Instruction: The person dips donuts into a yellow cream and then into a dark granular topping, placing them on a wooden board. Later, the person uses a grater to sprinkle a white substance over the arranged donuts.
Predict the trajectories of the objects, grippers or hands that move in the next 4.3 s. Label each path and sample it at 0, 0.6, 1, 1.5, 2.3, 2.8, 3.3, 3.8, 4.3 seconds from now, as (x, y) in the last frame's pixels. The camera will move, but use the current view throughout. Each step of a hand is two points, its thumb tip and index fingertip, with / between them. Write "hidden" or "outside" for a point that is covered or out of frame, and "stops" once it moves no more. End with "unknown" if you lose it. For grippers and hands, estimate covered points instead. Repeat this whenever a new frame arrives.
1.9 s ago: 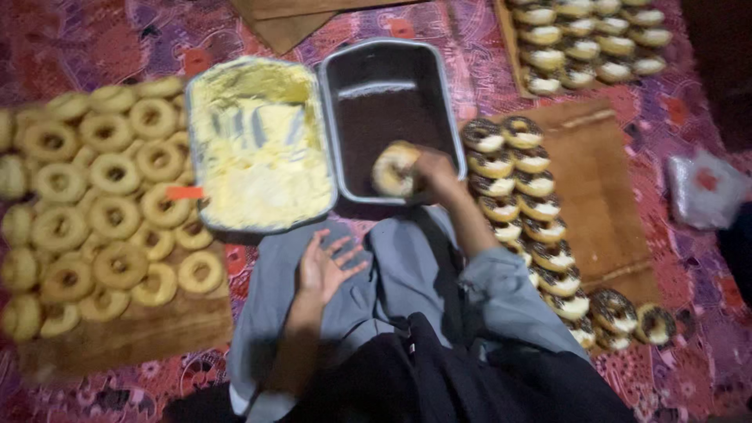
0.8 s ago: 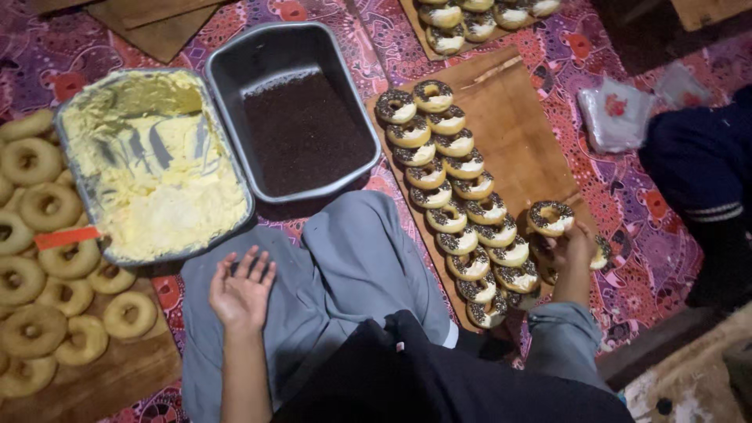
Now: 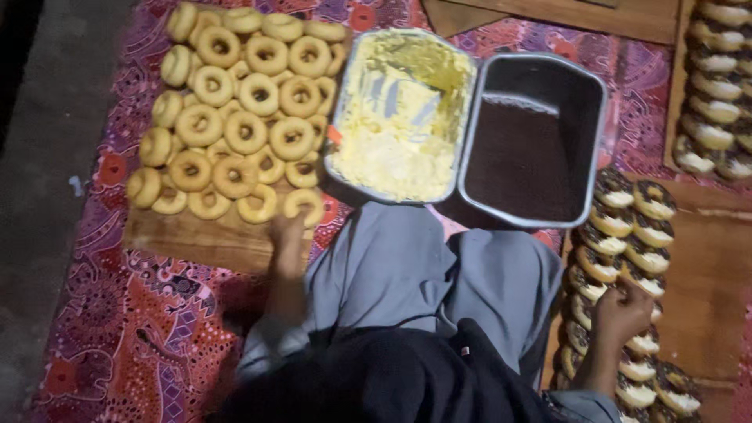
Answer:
ring donut: (235, 176) (381, 204) (366, 187) (392, 164) (394, 208) (507, 188) (694, 353) (686, 377) (686, 377)
ring donut: (303, 208) (359, 222) (348, 220) (355, 212) (378, 216) (406, 220) (467, 239) (465, 246) (498, 212)
left hand: (309, 210)/(293, 214) (346, 217)/(324, 196) (325, 204)/(345, 195) (323, 204)/(341, 197) (355, 192)/(381, 185) (381, 202)/(409, 200) (447, 215)/(473, 222) (448, 221)/(475, 230) (426, 222)/(436, 230)
right hand: (620, 290)/(622, 281) (409, 219)/(416, 192) (369, 203)/(366, 182) (379, 191)/(375, 178) (412, 238)/(404, 211) (508, 195)/(507, 182) (703, 377)/(712, 363) (711, 392)/(717, 390) (522, 215)/(514, 197)

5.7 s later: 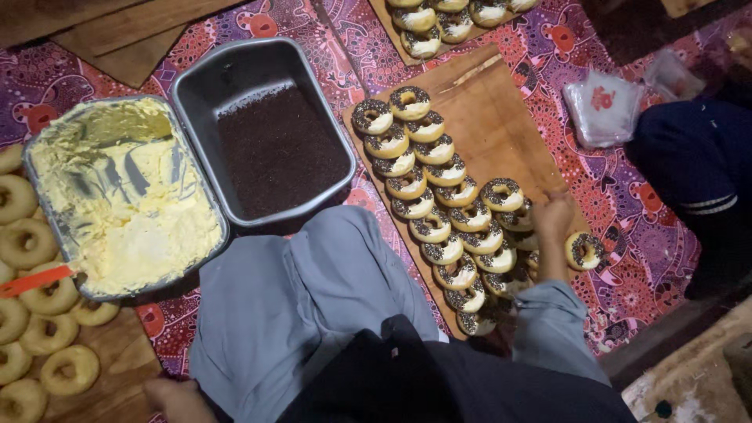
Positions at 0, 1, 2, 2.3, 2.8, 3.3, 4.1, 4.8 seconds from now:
ring donut: (502, 194) (488, 189) (487, 203) stops
ring donut: outside outside outside (5, 417) (162, 321) (112, 276) (96, 314) (139, 316)
ring donut: (69, 370) (69, 370) outside outside (176, 339) (157, 331) (158, 312) (146, 311)
left hand: (155, 373)/(165, 373) (138, 414)/(130, 413) (34, 414)/outside (44, 379)/outside (169, 320)/(173, 315) (143, 331)/(159, 305) (150, 313)/(157, 291) (170, 316)/(167, 283)
right hand: (535, 199)/(546, 186) (481, 198)/(515, 158) (442, 181)/(452, 160) (336, 218)/(334, 195) (213, 310)/(199, 283) (176, 267)/(156, 261) (174, 289)/(145, 282) (191, 309)/(184, 268)

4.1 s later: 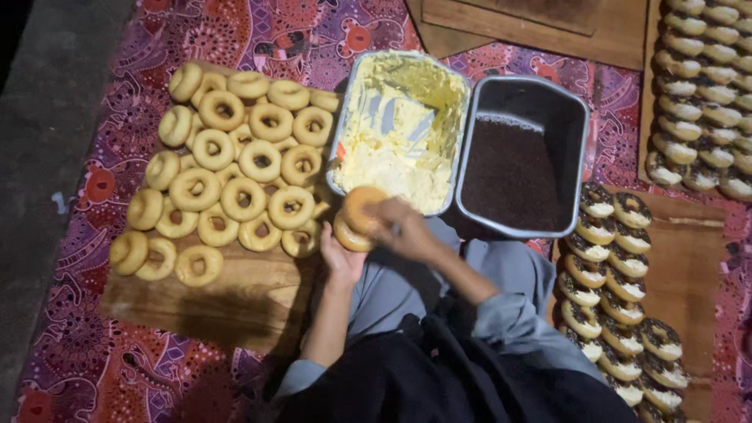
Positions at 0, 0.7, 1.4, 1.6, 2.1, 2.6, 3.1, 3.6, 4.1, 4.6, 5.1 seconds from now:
ring donut: (367, 209) (394, 228) (361, 216) (385, 205) (419, 218) (489, 188) (560, 245) (658, 312) (662, 320) stops
ring donut: (353, 231) (371, 225) (342, 240) (354, 238) (390, 238) (412, 243) (413, 252) (410, 247) (471, 282) (488, 196) (656, 289)
left hand: (327, 225)/(341, 213) (364, 241)/(369, 215) (316, 238)/(330, 215) (330, 233)/(345, 216) (372, 232)/(389, 218) (384, 236)/(403, 225) (388, 243)/(408, 236) (383, 242)/(408, 236) (446, 256)/(458, 255) (378, 236)/(396, 230) (289, 253)/(296, 254)
right hand: (379, 224)/(369, 205) (390, 248)/(402, 215) (363, 235)/(358, 215) (369, 233)/(373, 205) (409, 245)/(413, 214) (477, 199)/(486, 179) (587, 256)/(574, 234) (680, 326)/(687, 320) (491, 263)/(469, 254) (482, 205)/(482, 197) (681, 300)/(680, 290)

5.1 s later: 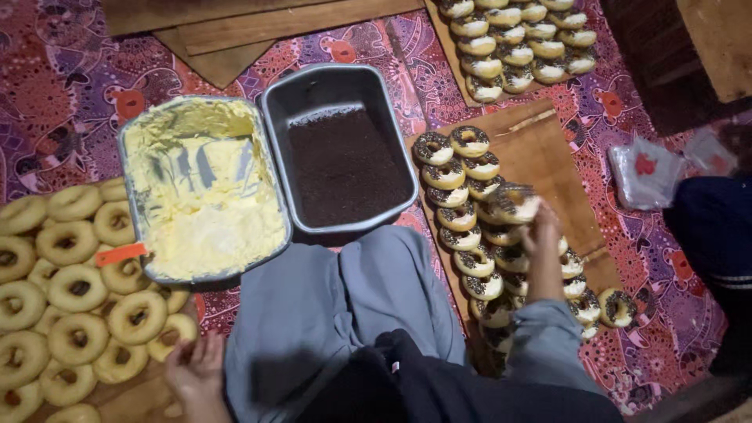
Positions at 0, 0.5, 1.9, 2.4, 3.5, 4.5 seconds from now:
ring donut: (78, 337) (78, 337) (298, 258) (219, 242) (262, 242) (441, 202)
ring donut: (137, 316) (137, 316) (181, 290) (211, 306) (232, 295) (278, 285)
left hand: (173, 347)/(185, 342) (132, 389)/(143, 378) (207, 288)/(181, 293) (173, 315)/(190, 290) (204, 299)/(224, 271) (250, 289)/(271, 267)
right hand: (538, 201)/(535, 192) (532, 185)/(542, 187) (320, 245)/(316, 237) (223, 264)/(211, 244) (259, 272)/(248, 249) (467, 197)/(456, 189)

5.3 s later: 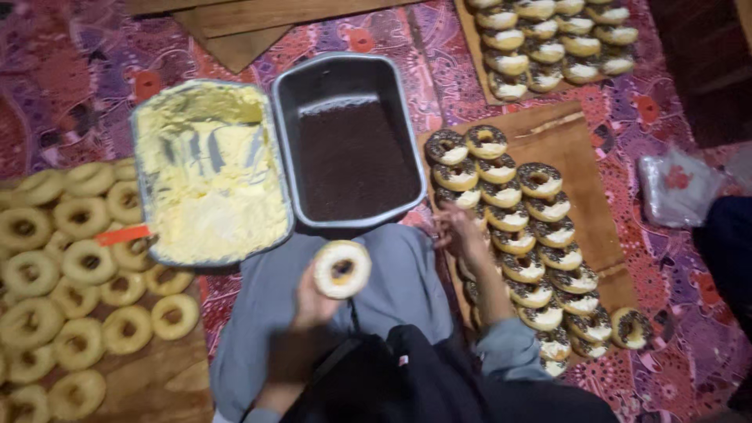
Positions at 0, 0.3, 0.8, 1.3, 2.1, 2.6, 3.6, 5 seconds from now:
ring donut: (342, 269) (358, 184) (376, 185) (551, 166) (536, 162) stops
ring donut: (127, 329) (127, 329) (127, 329) (127, 329) (127, 329) (250, 266) (229, 215) (355, 182)
ring donut: (174, 316) (174, 316) (174, 316) (174, 316) (166, 310) (228, 304) (222, 273) (301, 261)
left hand: (313, 259)/(338, 248) (289, 257)/(306, 253) (275, 264)/(292, 254) (267, 266)/(289, 254) (154, 306)/(133, 323) (225, 296)/(199, 289) (212, 283)/(223, 256) (283, 260)/(304, 247)
right hand: (458, 215)/(444, 209) (379, 182)/(372, 171) (393, 175)/(383, 168) (570, 168)/(583, 162) (497, 232)/(501, 221) (290, 269)/(289, 242) (229, 239)/(218, 226) (360, 186)/(360, 177)

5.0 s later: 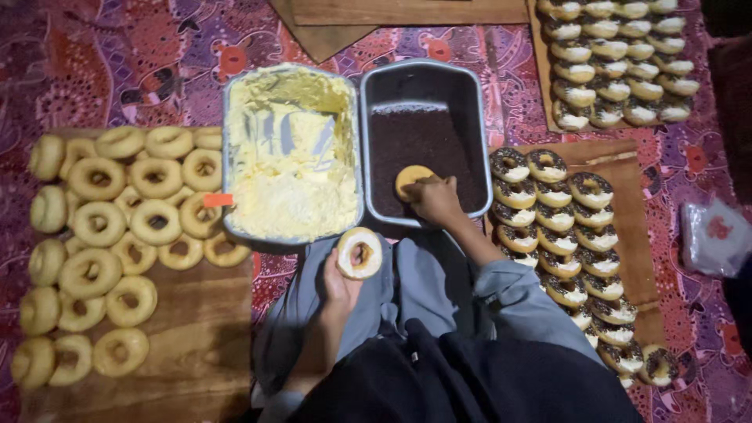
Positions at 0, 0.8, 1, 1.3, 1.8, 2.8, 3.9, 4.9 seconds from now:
ring donut: (415, 183) (587, 162) stops
ring donut: (358, 253) (362, 262) (365, 262) (416, 276) (410, 186) (683, 343) (681, 356) hidden
left hand: (334, 250)/(355, 241) (324, 262)/(343, 271) (330, 265)/(355, 258) (384, 254)/(402, 253) (343, 256)/(360, 251) (287, 247)/(314, 244) (224, 290)/(251, 284) (211, 211)/(190, 219)
right hand: (418, 188)/(418, 179) (600, 167)/(610, 158) (591, 174)/(592, 166) (439, 248)/(418, 245) (407, 191)/(405, 179) (697, 345)/(702, 339) (653, 365)/(680, 343) (409, 199)/(413, 180)

